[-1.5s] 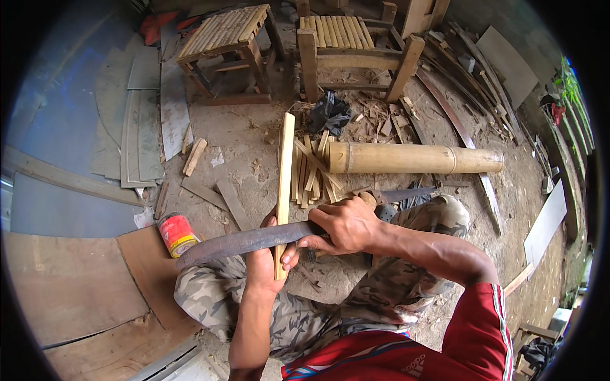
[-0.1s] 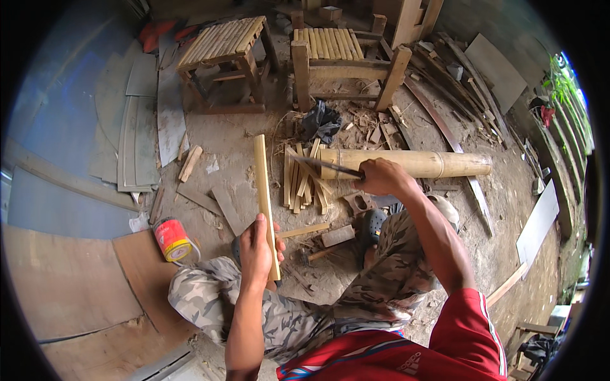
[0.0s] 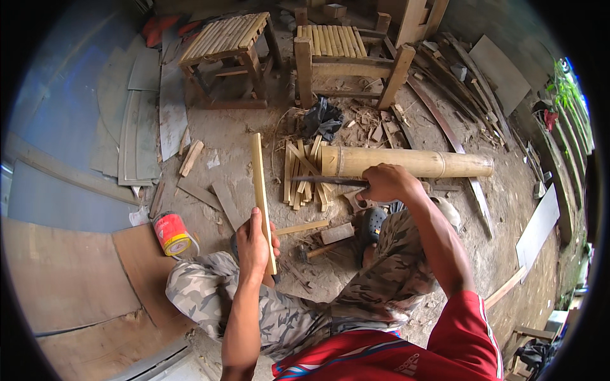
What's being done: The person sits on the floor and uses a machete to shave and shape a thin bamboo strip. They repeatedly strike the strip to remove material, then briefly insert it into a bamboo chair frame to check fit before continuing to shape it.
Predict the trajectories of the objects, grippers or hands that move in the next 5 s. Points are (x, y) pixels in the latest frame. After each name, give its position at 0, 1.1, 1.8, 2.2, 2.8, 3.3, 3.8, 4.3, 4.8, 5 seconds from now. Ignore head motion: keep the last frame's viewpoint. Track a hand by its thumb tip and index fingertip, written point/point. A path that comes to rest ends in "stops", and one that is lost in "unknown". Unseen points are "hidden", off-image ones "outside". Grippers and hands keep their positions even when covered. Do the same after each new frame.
machete: (345, 181) (396, 199) (399, 202) (392, 202) stops
thin bamboo strip: (263, 203) (338, 89) (363, 39) stops
left hand: (257, 211)/(274, 225) (330, 109)/(335, 118) (360, 51)/(363, 53) (371, 55)/(369, 53) (370, 68)/(371, 57) (370, 65)/(369, 53) (361, 66)/(364, 51) (363, 65)/(365, 54) (365, 62)/(366, 54) (367, 62)/(366, 54)
right hand: (361, 198)/(371, 186) (405, 216)/(414, 213) (408, 211)/(418, 213) (400, 213)/(406, 207) (403, 211)/(409, 206) (400, 206)/(409, 203) (400, 210)/(407, 205) stops

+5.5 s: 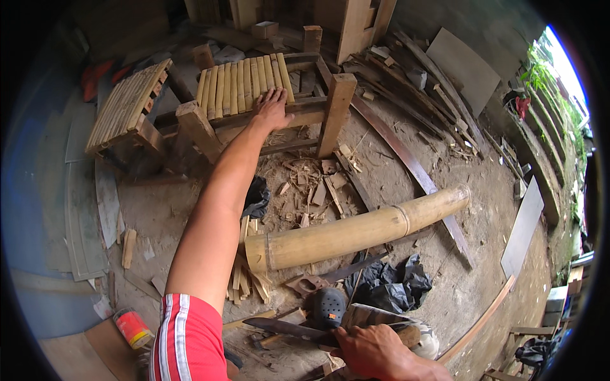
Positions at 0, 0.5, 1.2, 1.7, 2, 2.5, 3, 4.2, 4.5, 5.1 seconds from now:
machete: (324, 337) (323, 332) (313, 340) (306, 314) (256, 287) (193, 299) (168, 310) (250, 314) (226, 326) (213, 315)
thin bamboo strip: (235, 256) (235, 256) (244, 241) (231, 277) (214, 296) (195, 344) (196, 368) (200, 334) (201, 329) (200, 329)
left hand: (292, 113)/(282, 88) (231, 214)/(230, 207) (266, 258)/(254, 258) (238, 286)/(246, 285) (224, 313)/(235, 304) (223, 365)/(230, 358) outside/(235, 369) (192, 334)/(199, 338) (190, 329)/(202, 328) (188, 330)/(199, 324)
right hand: (334, 352)/(348, 339) (334, 349)/(347, 336) (327, 357)/(334, 340) (324, 336)/(343, 322) (266, 311)/(296, 305) (190, 330)/(201, 316) (177, 349)/(187, 334) (248, 328)/(260, 324) (237, 344)/(250, 344) (227, 333)/(234, 333)

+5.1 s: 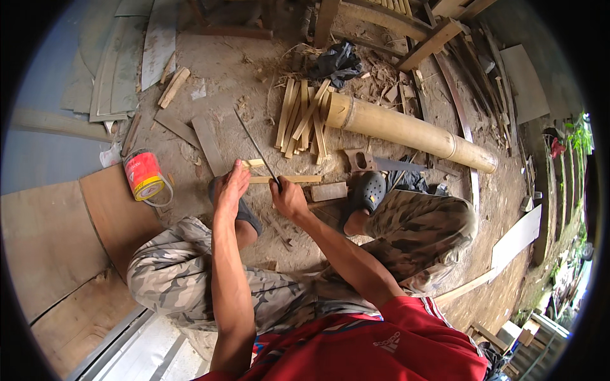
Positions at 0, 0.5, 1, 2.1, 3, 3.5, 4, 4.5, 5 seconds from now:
machete: (263, 158) (258, 171) (255, 165) (260, 158) (260, 169) (262, 160) (260, 159) (262, 168) (245, 175)
right hand: (272, 181)/(276, 186) (268, 188)/(274, 192) (266, 187)/(272, 190) (267, 182)/(271, 184) (272, 191)/(277, 194) (272, 184)/(277, 187) (269, 184)/(273, 186) (275, 186)/(281, 187) (263, 196)/(269, 200)

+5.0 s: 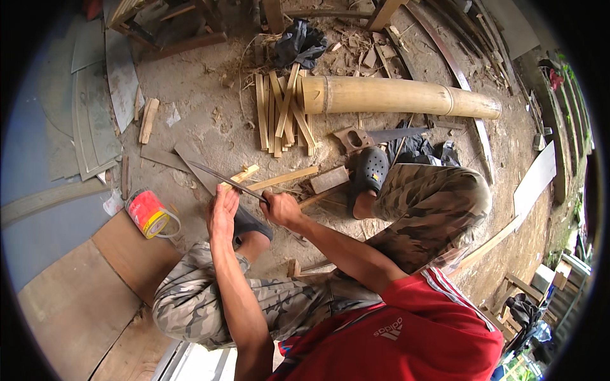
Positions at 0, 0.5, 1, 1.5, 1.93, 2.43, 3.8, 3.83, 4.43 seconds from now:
machete: (240, 187) (269, 182) (274, 182) (252, 193) (249, 186) (258, 183) (249, 185) (249, 183) (252, 173)
left hand: (216, 186)/(228, 187) (217, 185)/(229, 185) (220, 185)/(231, 184) (219, 186)/(231, 186) (210, 192)/(226, 190) (211, 193)/(228, 190) (227, 192)/(236, 191) (230, 190)/(238, 190) (228, 179)/(237, 180)
right hand: (263, 202)/(270, 204) (283, 197)/(287, 199) (288, 204)/(292, 206) (263, 203)/(267, 202) (267, 203)/(271, 202) (275, 199)/(279, 199) (270, 201)/(275, 202) (270, 200)/(275, 201) (269, 193)/(272, 193)

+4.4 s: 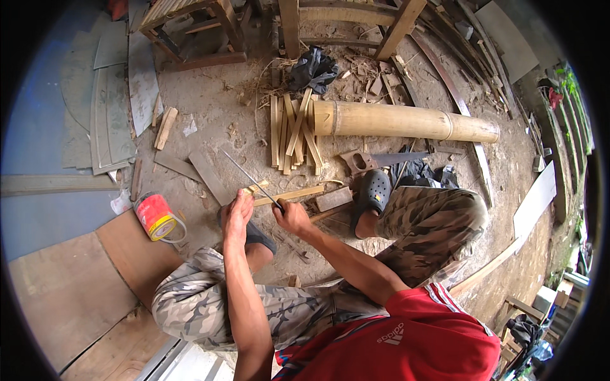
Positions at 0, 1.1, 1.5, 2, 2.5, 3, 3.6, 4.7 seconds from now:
machete: (261, 189) (264, 192) (270, 190) (265, 182) (270, 190) (278, 196) (279, 198) (282, 202)
right hand: (275, 208)/(278, 209) (276, 209)/(281, 210) (286, 204)/(290, 206) (279, 207)/(283, 208) (285, 209)/(290, 211) (289, 217)/(294, 216) (290, 220)/(293, 223) (286, 217)/(290, 219)

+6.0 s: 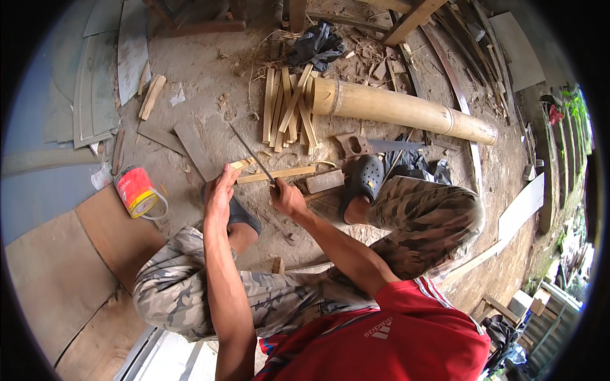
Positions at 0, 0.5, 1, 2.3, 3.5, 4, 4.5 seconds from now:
machete: (260, 165) (274, 167) (259, 157) (261, 174) (268, 160) (260, 117) (261, 116)
thin bamboo strip: (239, 166) (247, 158) (242, 162) hidden (249, 175) (255, 144) (271, 151)
right hand: (272, 188)/(277, 185) (274, 190)/(278, 188) (271, 185)/(274, 183) (272, 193)/(272, 191) (283, 183)/(287, 179) (316, 123)/(327, 116) (318, 114)/(326, 117)

